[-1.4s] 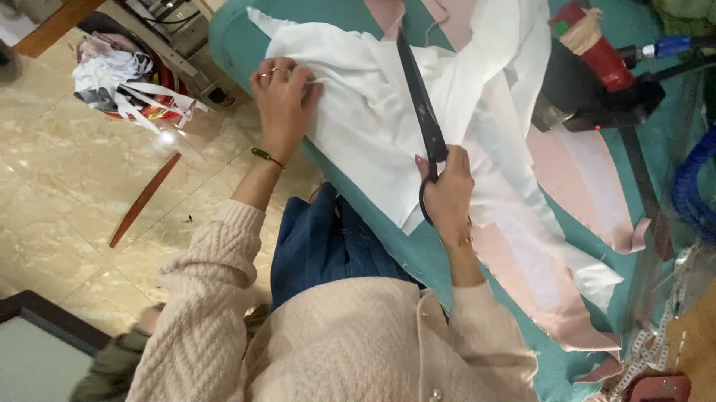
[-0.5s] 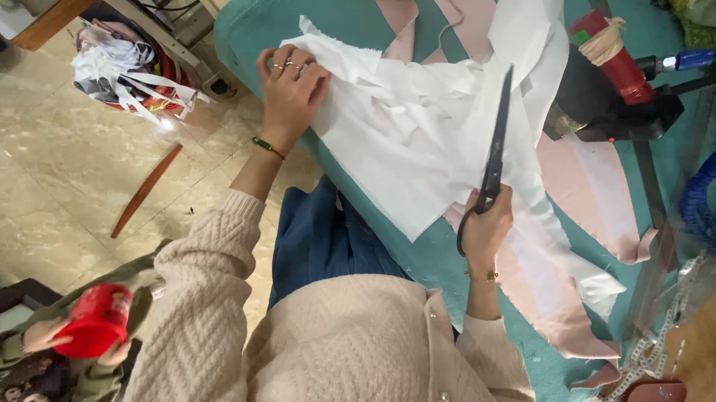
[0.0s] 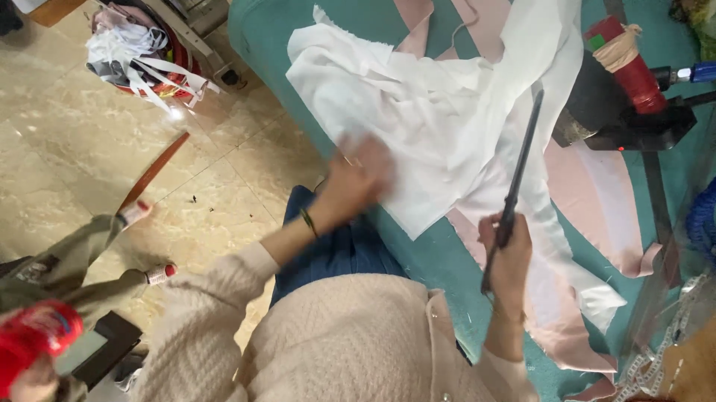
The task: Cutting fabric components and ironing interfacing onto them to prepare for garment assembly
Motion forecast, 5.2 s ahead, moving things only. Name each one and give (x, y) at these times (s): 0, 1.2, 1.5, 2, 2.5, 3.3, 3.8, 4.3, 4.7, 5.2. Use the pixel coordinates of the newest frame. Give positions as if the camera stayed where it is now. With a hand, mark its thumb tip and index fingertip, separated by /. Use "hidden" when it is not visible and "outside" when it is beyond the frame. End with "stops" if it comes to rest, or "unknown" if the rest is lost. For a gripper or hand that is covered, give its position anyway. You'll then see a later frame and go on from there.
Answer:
black tailor scissors: (511, 203) (473, 278) (469, 270) (466, 271) (443, 245) (421, 216) (414, 208) (407, 200) (410, 205) (418, 201)
large white interfacing fabric: (436, 117) (441, 120) (438, 118) (435, 117) (436, 118) (440, 121) (442, 121) (443, 123) (449, 123) (455, 118)
left hand: (394, 177)/(394, 158) (406, 255)/(416, 239) (403, 253)/(413, 240) (401, 249)/(415, 240) (400, 249)/(415, 240) (400, 247)/(412, 241) (399, 248)/(412, 242) (395, 246)/(403, 241) (349, 153)/(334, 137) (353, 160)/(362, 161)
right hand: (479, 217)/(489, 219) (475, 306)/(468, 271) (464, 289)/(455, 250) (470, 292)/(462, 266) (440, 267)/(438, 238) (418, 231)/(413, 218) (413, 221)/(407, 211) (414, 212)/(401, 204) (421, 218)/(402, 202) (437, 215)/(418, 192)

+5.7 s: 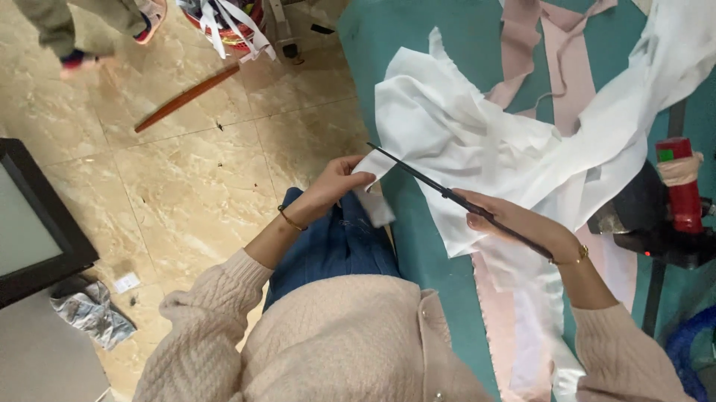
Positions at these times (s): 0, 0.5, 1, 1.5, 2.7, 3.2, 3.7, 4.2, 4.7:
black tailor scissors: (456, 199) (463, 213) (604, 396) (618, 396) (614, 386) stops
large white interfacing fabric: (520, 162) (516, 175) (516, 175) (516, 175) (578, 105) outside outside stops
small white interfacing strip: (373, 184) (382, 189) (466, 265) (511, 280) (498, 280) (462, 240) stops
steam iron with red handle: (662, 214) (662, 214) (662, 214) (662, 214) (662, 214) (662, 214) (662, 214) (651, 183) (610, 270)
left hand: (376, 176)/(378, 162) (386, 196)/(390, 189) (479, 280)/(474, 277) (527, 293)/(504, 288) (607, 12)/outside outside (558, 127)/(591, 109) (557, 159)/(585, 143) (563, 160)/(596, 138)
right hand: (463, 217)/(451, 191) (479, 243)/(460, 205) (572, 391)/(605, 394) outside (512, 302)/(522, 293) (469, 252)/(467, 247) (658, 180)/outside (650, 170)/(677, 175) (623, 264)/(636, 266)

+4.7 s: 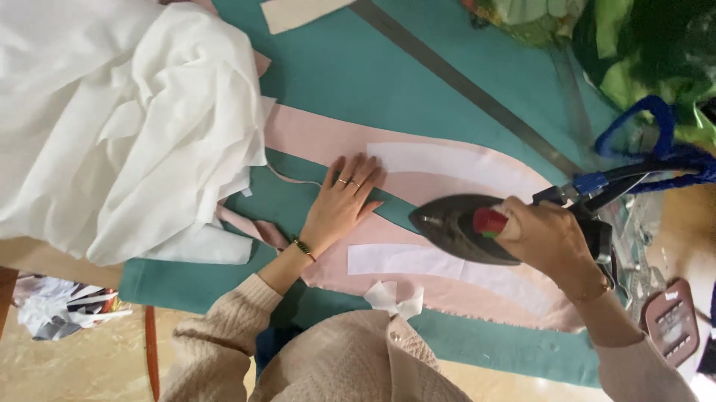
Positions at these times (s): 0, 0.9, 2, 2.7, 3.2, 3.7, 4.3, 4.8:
steam iron with red handle: (498, 229) (490, 203) (425, 181) (429, 194) (457, 227) (429, 173) (419, 174) (422, 185)
left hand: (382, 202)/(380, 170) (370, 173)/(365, 151) (335, 152)/(337, 146) (336, 153)/(338, 147) (336, 151)/(340, 146) (334, 151)/(335, 141) stops
right hand: (499, 222)/(507, 218) (481, 206)/(511, 180) (405, 183)/(428, 168) (411, 198)/(432, 180) (447, 233)/(464, 205) (413, 177)/(437, 155) (399, 179)/(424, 160) (405, 193)/(428, 170)

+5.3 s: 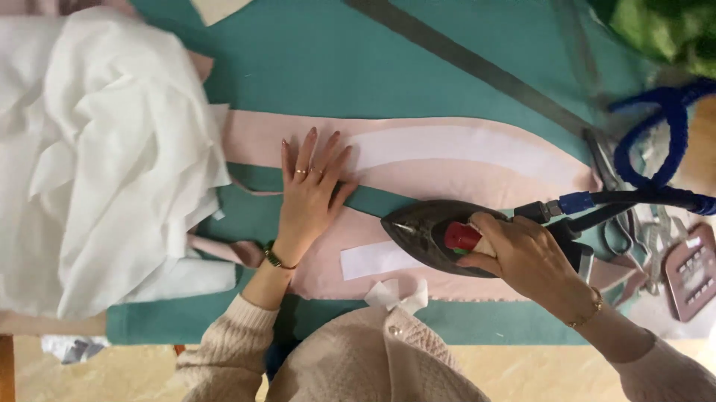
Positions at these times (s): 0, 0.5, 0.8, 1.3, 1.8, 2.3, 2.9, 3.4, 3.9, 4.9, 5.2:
small white interfacing strip: (396, 296) (396, 296) (396, 296) (396, 296) (396, 296) (396, 296) (401, 302) (414, 308) (401, 307) (401, 307) (417, 303)
steam iron with red handle: (470, 238) (527, 188) (523, 155) (519, 152) (521, 156) (525, 169) (526, 166) (528, 167) (525, 166) (556, 304) (556, 317)
left hand: (356, 178)/(352, 149) (393, 203)/(395, 159) (393, 202)/(394, 158) (379, 181)/(374, 150) (361, 168)/(361, 154) (431, 315)/(434, 276) (421, 335)/(424, 332) (423, 297)/(429, 290) (397, 179)/(393, 141) (440, 266)/(445, 250) (418, 320)/(426, 303)
right hand: (458, 258)/(475, 225) (522, 202)/(540, 173) (517, 164)/(539, 141) (515, 161)/(537, 140) (515, 153)/(540, 128) (502, 163)/(533, 130) (514, 159)/(534, 135) (514, 162)/(531, 134) (514, 164)/(530, 128) (564, 322)/(575, 311) (556, 337)/(568, 317)

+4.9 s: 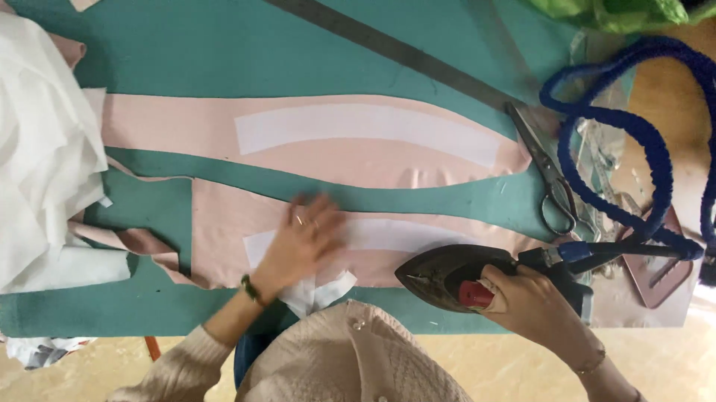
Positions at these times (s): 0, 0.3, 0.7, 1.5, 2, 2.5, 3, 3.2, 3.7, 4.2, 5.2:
small white interfacing strip: (317, 293) (333, 289) (284, 300) (304, 316) (304, 316) (304, 316) (312, 308) (317, 305) (308, 301) (266, 291) hidden
steam iron with red handle: (481, 285) (483, 299) (447, 271) (411, 247) (413, 247) (503, 283) (576, 324) (658, 320) (683, 272) (654, 271) (654, 271)
left hand: (342, 246)/(346, 228) (327, 305)/(334, 286) (287, 312)/(274, 301) (328, 279)/(325, 248) (330, 279)/(323, 247) (332, 285)/(321, 250) (334, 318)/(332, 288) (332, 310)/(330, 294) (312, 303)/(313, 289) (265, 302)/(268, 286) (129, 194)/(108, 184)
right hand: (483, 302)/(491, 290) (476, 319)/(488, 298) (433, 292)/(452, 275) (391, 281)/(402, 251) (401, 272)/(411, 245) (508, 320)/(516, 301) (594, 351)/(590, 351) (657, 335)/(655, 336) (697, 279)/(706, 282) (678, 265)/(705, 233) (348, 205)/(340, 177)

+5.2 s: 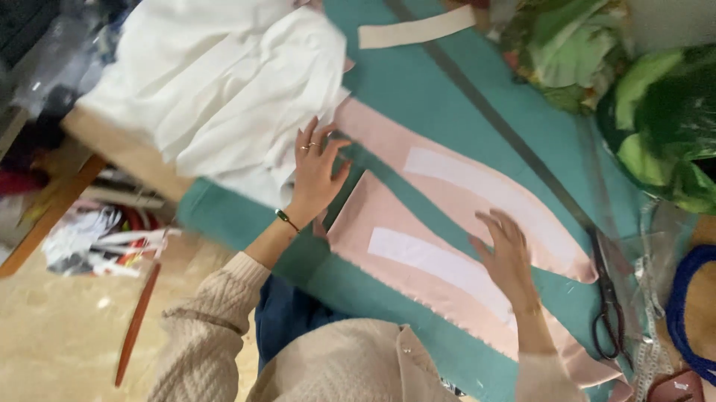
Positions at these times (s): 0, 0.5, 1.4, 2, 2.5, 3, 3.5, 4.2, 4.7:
green floral bundle: (565, 50) (579, 18) (650, 49) (667, 66) (620, 28) (615, 27) (615, 27) hidden hidden
folded newspaper: (503, 17) (503, 17) (567, 15) (560, 19) (549, 26) outside (564, 113) (501, 295) (500, 293)
left hand: (345, 158)/(347, 146) (453, 81)/(456, 68) (564, 3)/(562, 3) outside outside unknown
right hand: (473, 238)/(476, 216) (510, 57)/(544, 3) (704, 68)/outside outside (517, 65)/(547, 48) (589, 24)/(591, 28) (671, 204)/(650, 176) (544, 388)/(546, 367) outside

